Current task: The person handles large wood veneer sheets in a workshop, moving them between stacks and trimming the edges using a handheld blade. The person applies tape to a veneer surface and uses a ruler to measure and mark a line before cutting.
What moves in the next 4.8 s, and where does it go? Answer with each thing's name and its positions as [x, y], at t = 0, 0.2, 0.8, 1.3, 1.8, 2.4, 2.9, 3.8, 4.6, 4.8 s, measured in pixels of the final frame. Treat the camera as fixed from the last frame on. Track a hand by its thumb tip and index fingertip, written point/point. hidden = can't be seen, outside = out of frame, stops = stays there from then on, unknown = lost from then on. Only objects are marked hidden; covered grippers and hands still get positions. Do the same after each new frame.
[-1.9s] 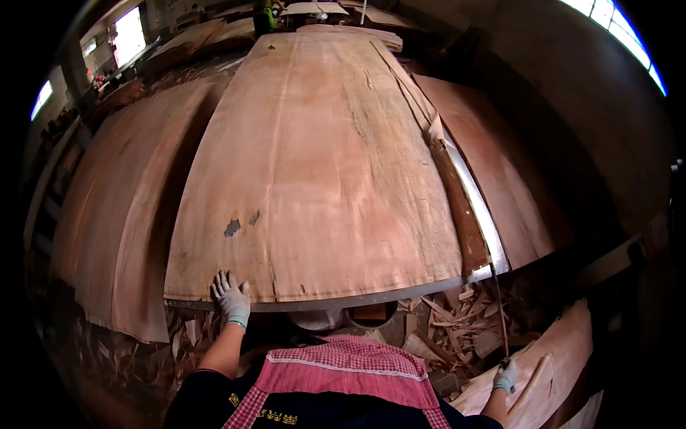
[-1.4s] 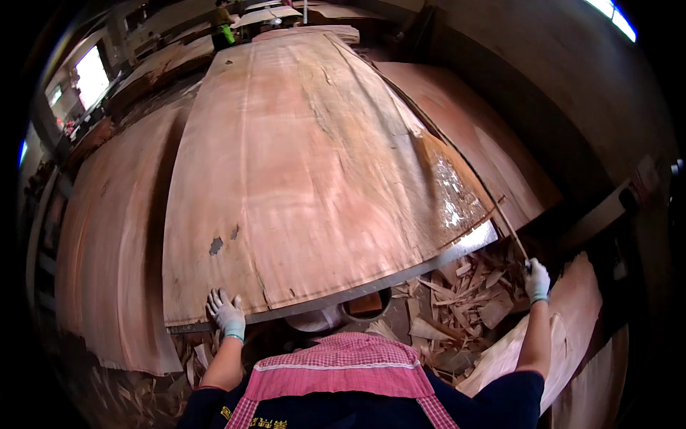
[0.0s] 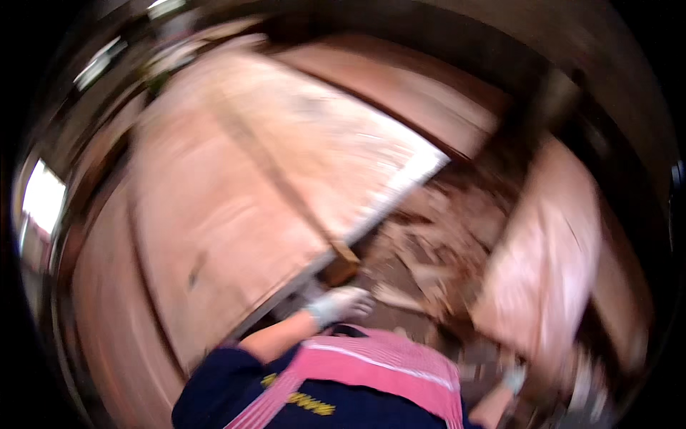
narrow flexible veneer sheet: [541, 279] [541, 279] [545, 284] [141, 265] [200, 216] [127, 249] [186, 233] [199, 240] [176, 234] [159, 234]
small dark handheld blade: hidden hidden hidden [491, 217] [359, 63] [101, 214] [198, 195] [282, 306] [234, 292] [227, 261]
left hand: [358, 295]/[370, 301] [395, 304]/[399, 312] [358, 316]/[364, 321] [316, 284]/[325, 271] [315, 333]/[321, 297] [251, 323]/[252, 306] [183, 254]/[187, 252] [208, 272]/[206, 271] [207, 255]/[206, 255] [205, 248]/[206, 243]
right hand: [528, 328]/[523, 327] [528, 296]/[524, 298] [573, 255]/[573, 258] [414, 241]/[420, 167] [310, 104]/[304, 61] [68, 199]/[68, 188] [194, 206]/[195, 195] [281, 314]/[282, 301] [220, 297]/[233, 272] [225, 264]/[224, 249]

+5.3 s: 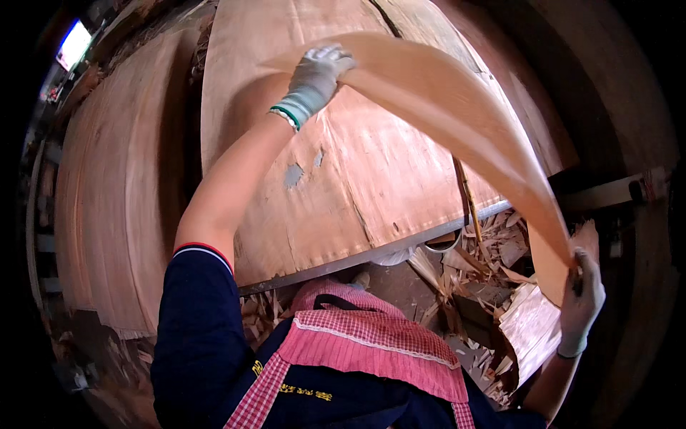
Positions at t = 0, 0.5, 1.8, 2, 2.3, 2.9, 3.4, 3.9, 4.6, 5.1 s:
narrow flexible veneer sheet: [450, 102] [450, 103] [324, 148] [329, 155] [329, 157] [328, 129] [313, 110] [309, 100] stops
small dark handheld blade: [577, 281] [659, 191] [411, 218] [415, 226] [413, 226] [354, 225] [352, 208] [288, 107] [290, 105] [292, 103]
left hand: [340, 72]/[355, 59] outside [278, 149]/[274, 147] [283, 147]/[281, 141] [281, 150]/[277, 146] [287, 135]/[290, 122] [282, 106]/[294, 96] [283, 100]/[290, 87] [296, 110]/[295, 93] [289, 110]/[294, 86]
right hand: [572, 267]/[582, 248] [618, 179]/[645, 154] [405, 225]/[410, 219] [408, 232]/[411, 225] [405, 233]/[409, 225] [352, 231]/[354, 226] [344, 217]/[352, 211] [285, 110]/[291, 116] [378, 297]/[384, 286] [295, 102]/[299, 102]

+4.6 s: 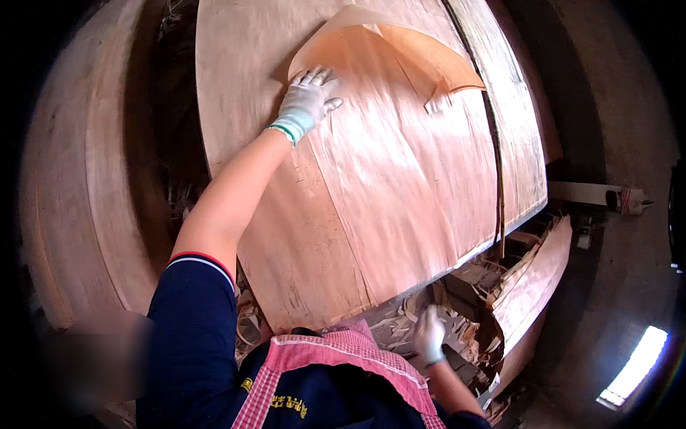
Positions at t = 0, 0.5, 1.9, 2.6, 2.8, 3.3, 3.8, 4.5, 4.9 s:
narrow flexible veneer sheet: [375, 107] [375, 107] outside hidden hidden [32, 185] hidden hidden hidden
small dark handheld blade: [331, 94] [335, 92] [384, 264] [412, 246] [349, 272] [101, 110] [98, 33] hidden hidden
left hand: [337, 102]/[335, 77] [326, 99]/[335, 67] outside unknown
right hand: [422, 315]/[426, 303] [340, 93]/[343, 92] [383, 274]/[392, 263] [402, 249]/[405, 240] [312, 262]/[340, 247] [106, 110]/[98, 94] [91, 48]/[102, 23] unknown

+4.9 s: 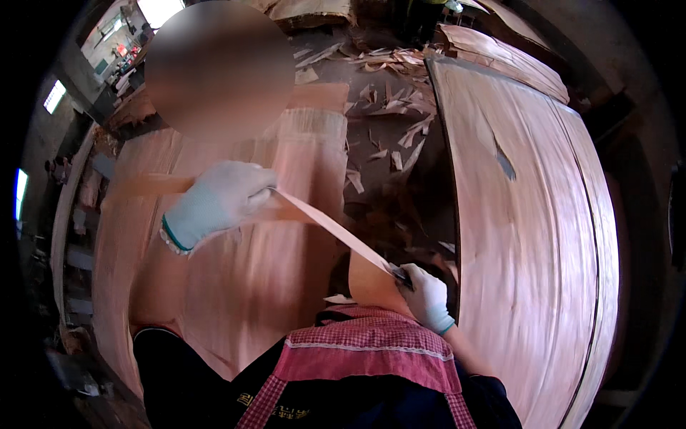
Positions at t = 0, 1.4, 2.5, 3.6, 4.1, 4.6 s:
narrow flexible veneer sheet: [311, 214] [479, 161] [485, 156] [480, 171] [489, 163] [465, 139]
small dark handheld blade: [401, 277] [516, 194] [530, 262] [533, 255] [544, 234] [542, 225]
left hand: [269, 195]/[267, 190] [494, 154]/[497, 151] [489, 125]/[488, 116] [478, 125]/[480, 112] [471, 126]/[478, 124] [452, 109]/[455, 108]
right hand: [402, 280]/[405, 270] [517, 193]/[519, 195] [531, 258]/[531, 257] [525, 246]/[533, 252] [540, 232]/[545, 233] [527, 213]/[530, 223]

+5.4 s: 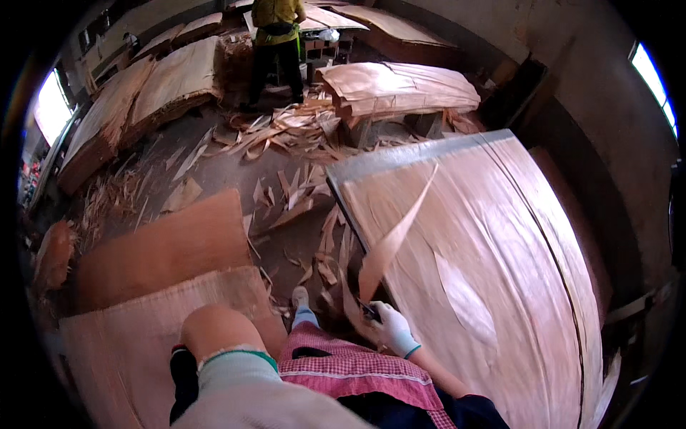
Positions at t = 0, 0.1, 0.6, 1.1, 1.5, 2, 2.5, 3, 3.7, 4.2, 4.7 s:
narrow flexible veneer sheet: [384, 257] [391, 250] [388, 214] [411, 199] hidden hidden hidden hidden hidden hidden hidden
small dark handheld blade: [370, 312] [357, 289] [333, 183] [369, 151] [385, 181] [375, 175] [410, 151] [396, 124] [385, 116] [409, 114] [400, 142]
white tape strip: hidden hidden hidden hidden hidden hidden [421, 154] [426, 131] [421, 122] [417, 114] [435, 149]
left hand: [377, 377]/[423, 338] [305, 270]/[339, 231] [278, 57]/[292, 50] [349, 50]/[355, 43] [401, 101]/[405, 103] [422, 157]/[419, 159] [407, 148]/[406, 154] [402, 121]/[405, 129] [393, 109]/[392, 114] [414, 112]/[413, 113] [440, 145]/[439, 145]
right hand: [371, 320]/[374, 306] [354, 297]/[357, 286] [333, 192]/[335, 189] [370, 153]/[371, 150] [383, 179]/[385, 184] [375, 173]/[378, 178] [410, 146]/[405, 148] [392, 123]/[400, 127] [383, 114]/[384, 118] [409, 112]/[412, 116] [406, 139]/[406, 144]

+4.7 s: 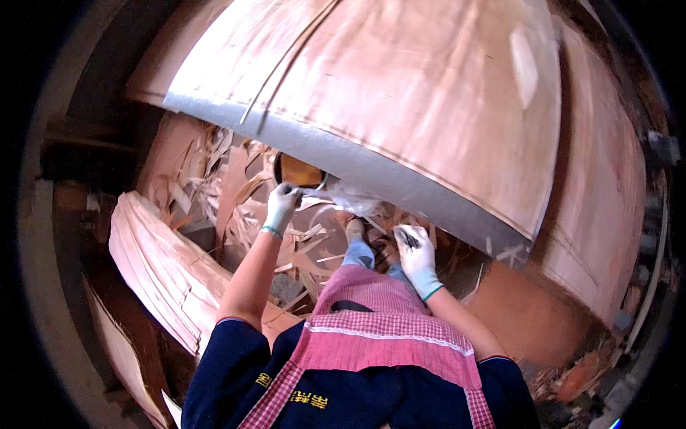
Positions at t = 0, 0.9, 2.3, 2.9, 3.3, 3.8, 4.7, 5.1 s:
small dark handheld blade: [409, 239] [316, 184] hidden hidden [583, 228] [603, 223] [591, 222] [589, 241]
white tape strip: [313, 193] [133, 285] [534, 261] [545, 253] [552, 248] [561, 241] [581, 177] [597, 172]
large cracked veneer sheets: [600, 172] [600, 172] [600, 172] [588, 221] [601, 206] [613, 199] [618, 191] [612, 191]
left hand: [299, 191]/[298, 194] [81, 314]/[79, 316] [534, 267]/[533, 263] [537, 263]/[536, 258] [550, 263]/[550, 260] [562, 235]/[562, 232] [583, 161]/[583, 159] [598, 159]/[596, 155]
right hand: [394, 236]/[397, 229] [312, 179]/[321, 182] [524, 252]/[521, 253] [536, 244]/[534, 246] [583, 227]/[580, 228] [602, 219]/[599, 219] [589, 221]/[586, 223] [588, 237]/[587, 242]

